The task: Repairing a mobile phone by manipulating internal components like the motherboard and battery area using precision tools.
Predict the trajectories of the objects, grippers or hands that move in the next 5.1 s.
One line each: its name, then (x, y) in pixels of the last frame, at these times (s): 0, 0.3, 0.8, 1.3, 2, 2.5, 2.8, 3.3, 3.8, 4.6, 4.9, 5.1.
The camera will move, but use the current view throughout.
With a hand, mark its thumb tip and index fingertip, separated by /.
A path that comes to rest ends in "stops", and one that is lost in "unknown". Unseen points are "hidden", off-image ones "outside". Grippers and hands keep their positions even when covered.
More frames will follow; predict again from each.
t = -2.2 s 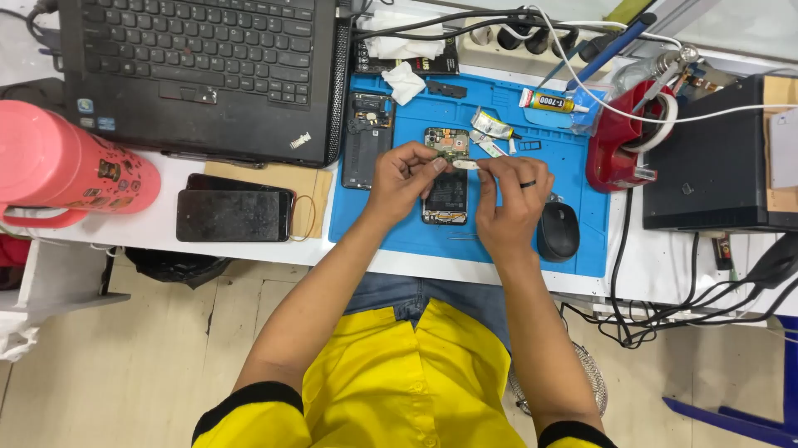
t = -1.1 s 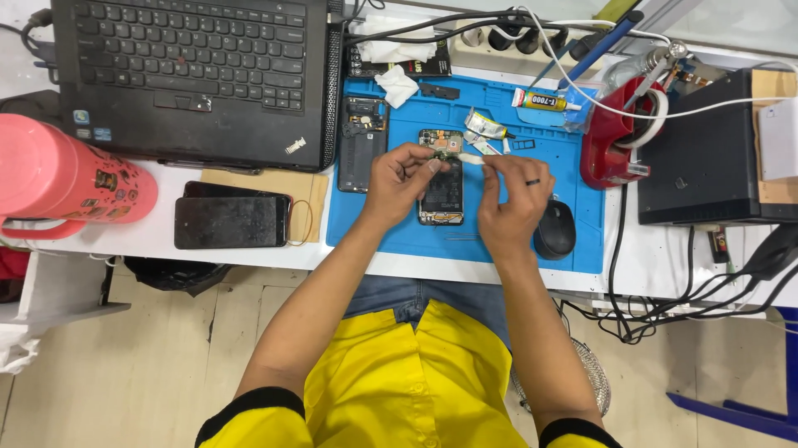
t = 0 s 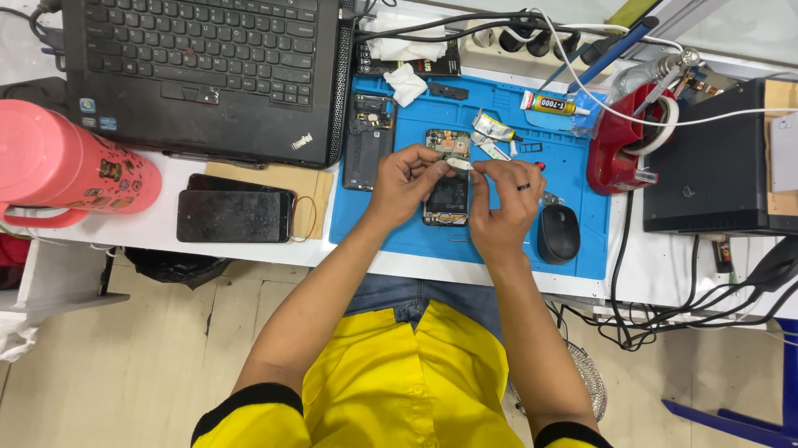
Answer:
small green circuit board: (449, 162) (452, 159) (451, 160) (456, 161) (453, 158) (459, 171) (442, 215) (437, 219) (436, 218) (444, 223) stops
small white brush: (473, 169) (469, 168) (481, 166) (464, 172) (496, 193) stops
left hand: (447, 163)/(450, 160) (452, 166)/(454, 160) (449, 163)/(452, 160) (450, 171)/(452, 162) (439, 164)/(445, 163) (448, 170)/(458, 157) (423, 186)/(432, 175) (425, 213)/(430, 203) (427, 224)/(433, 208) (430, 226)/(434, 221) stops
right hand: (481, 166)/(472, 166) (475, 166)/(467, 167) (488, 165)/(478, 166) (475, 168)/(462, 171) (498, 193)/(499, 191) (478, 182)/(474, 175) (457, 216)/(454, 211) (449, 222)/(447, 222) (446, 220)/(445, 219) (449, 227)/(446, 216) (491, 240)/(484, 226) (490, 241)/(487, 238)

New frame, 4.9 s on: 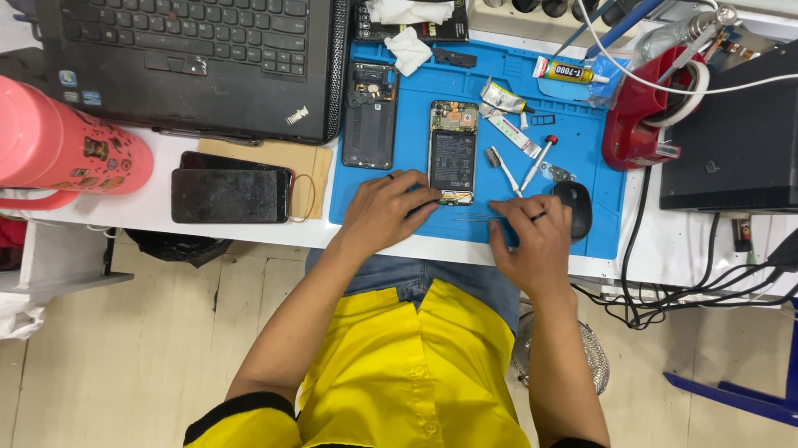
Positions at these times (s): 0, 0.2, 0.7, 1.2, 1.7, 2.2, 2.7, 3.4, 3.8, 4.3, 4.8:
metal tweezers: (491, 219) (491, 221) (489, 216) (489, 213) (501, 208) (461, 225) (464, 205) (465, 221) (459, 224) (458, 212) (458, 209)
left hand: (434, 204)/(438, 198) (436, 203)/(439, 197) (436, 203)/(439, 198) (435, 204)/(438, 199) (434, 203)/(434, 202) (433, 205)/(431, 200) (432, 204)/(429, 200) (433, 204)/(433, 202) (432, 210)/(434, 205) (431, 209)/(426, 213) (430, 210)/(426, 212)
right hand: (497, 218)/(491, 204) (496, 220)/(493, 217) (498, 221)/(494, 212) (496, 216)/(490, 208) (507, 212)/(502, 202) (458, 221)/(455, 217) (457, 204)/(460, 202) (476, 219)/(460, 207) (472, 221)/(454, 207) (456, 211)/(449, 197) (453, 207)/(448, 197)

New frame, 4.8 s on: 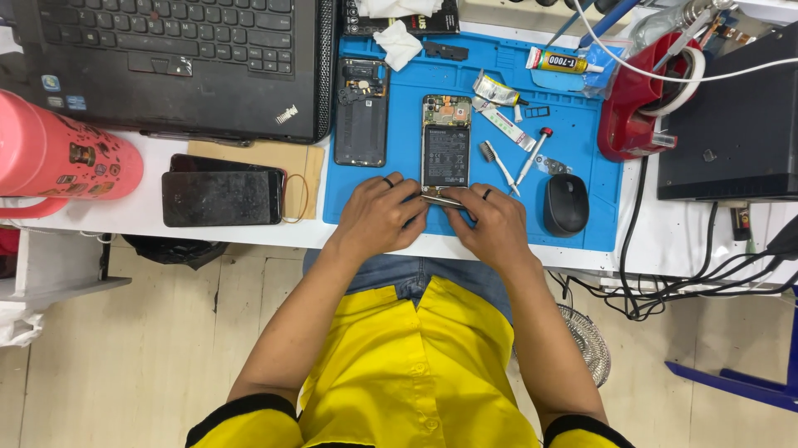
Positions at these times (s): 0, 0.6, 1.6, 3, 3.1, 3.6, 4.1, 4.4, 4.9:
opened phone with exposed battery: (445, 147) (445, 147) (445, 147) (445, 147) (445, 147) (445, 147) (445, 147) (445, 143) (458, 86)
small green circuit board: (435, 193) (437, 197) (435, 195) (443, 197) (443, 197) (443, 197) (444, 195) (450, 193) (449, 148)
metal tweezers: (454, 205) (450, 209) (445, 215) (489, 206) (501, 196) (494, 186) hidden hidden hidden
left hand: (425, 208)/(421, 209) (421, 204)/(430, 200) (421, 207)/(422, 203) (411, 192)/(430, 197) (412, 195)/(431, 197) (407, 188)/(432, 179) (427, 175)/(422, 133) (436, 183)/(422, 136) (487, 85)/(440, 44)
right hand: (449, 204)/(444, 193) (450, 202)/(438, 193) (454, 209)/(436, 194) (492, 200)/(476, 187) (501, 196)/(489, 179) (494, 186)/(501, 181) (453, 162)/(473, 146) (454, 161)/(473, 143) (474, 103)/(478, 91)

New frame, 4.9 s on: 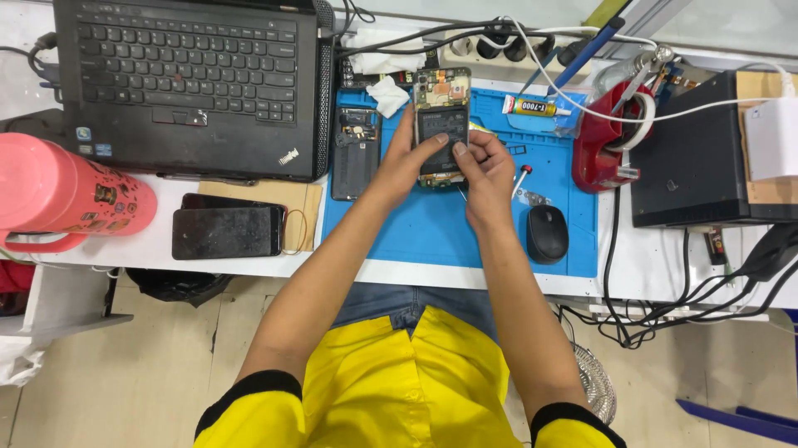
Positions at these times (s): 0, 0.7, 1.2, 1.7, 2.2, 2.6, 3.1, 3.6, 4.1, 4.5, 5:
opened phone with exposed battery: (441, 128) (429, 140) (438, 150) (435, 157) stops
small green circuit board: (435, 182) (421, 187) (424, 197) (423, 203) stops
left hand: (465, 127)/(425, 94) (434, 148)/(432, 110) (438, 159)/(435, 118) (434, 161)/(444, 127) (432, 166)/(443, 134) (433, 166)/(443, 132) (435, 166)/(446, 133) (429, 153)/(448, 131) stops
right hand: (455, 142)/(459, 132) (440, 140)/(456, 105) (457, 137)/(461, 127) (447, 142)/(455, 128) (453, 144)/(455, 132) stops

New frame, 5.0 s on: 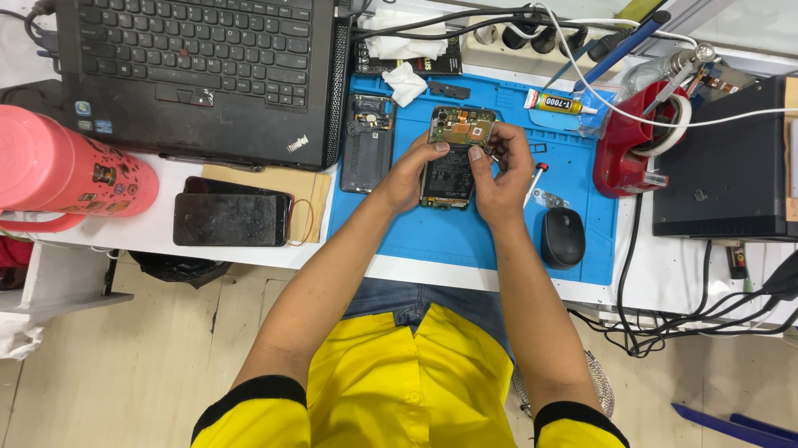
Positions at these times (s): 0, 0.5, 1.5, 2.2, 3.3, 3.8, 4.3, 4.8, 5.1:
left hand: (447, 145)/(466, 123) (453, 146)/(469, 121) (461, 159)/(480, 135) (460, 157)/(482, 138) (457, 152)/(482, 136) (453, 149)/(467, 119) (457, 150)/(470, 117) (442, 142)/(466, 120) (440, 141)/(467, 122)
right hand: (476, 143)/(481, 129) (476, 142)/(481, 129) (493, 143)/(488, 153) (494, 144)/(490, 153) (497, 143)/(494, 152) (476, 149)/(484, 131) (478, 147)/(484, 129) (538, 214)/(575, 194) (545, 233)/(555, 209)

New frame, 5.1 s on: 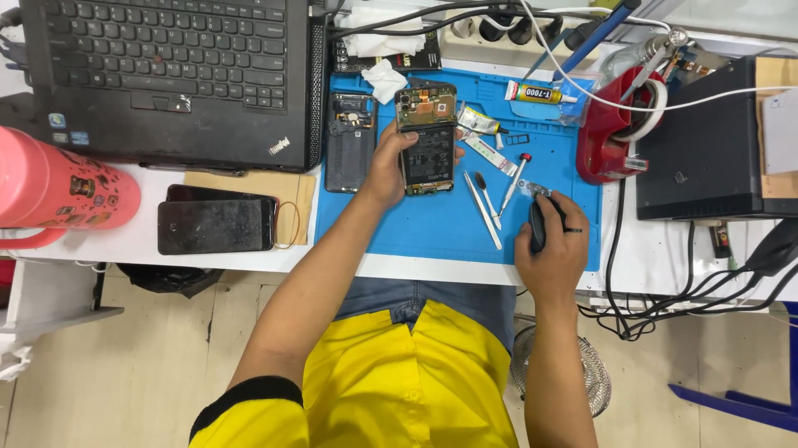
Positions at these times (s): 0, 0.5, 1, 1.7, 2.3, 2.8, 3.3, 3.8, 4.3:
left hand: (421, 136)/(447, 116) (426, 136)/(450, 112) (423, 136)/(447, 109) (420, 135)/(446, 108) (428, 141)/(433, 103) (444, 130)/(433, 100) (436, 129)/(437, 99) (431, 123)/(427, 95) (425, 128)/(445, 100)
right hand: (532, 222)/(540, 198) (526, 230)/(526, 204) (537, 240)/(543, 213) (536, 232)/(549, 203) (461, 150)/(486, 103) (450, 133)/(459, 104) (451, 133)/(457, 107) (456, 136)/(471, 97) (477, 125)/(482, 89)

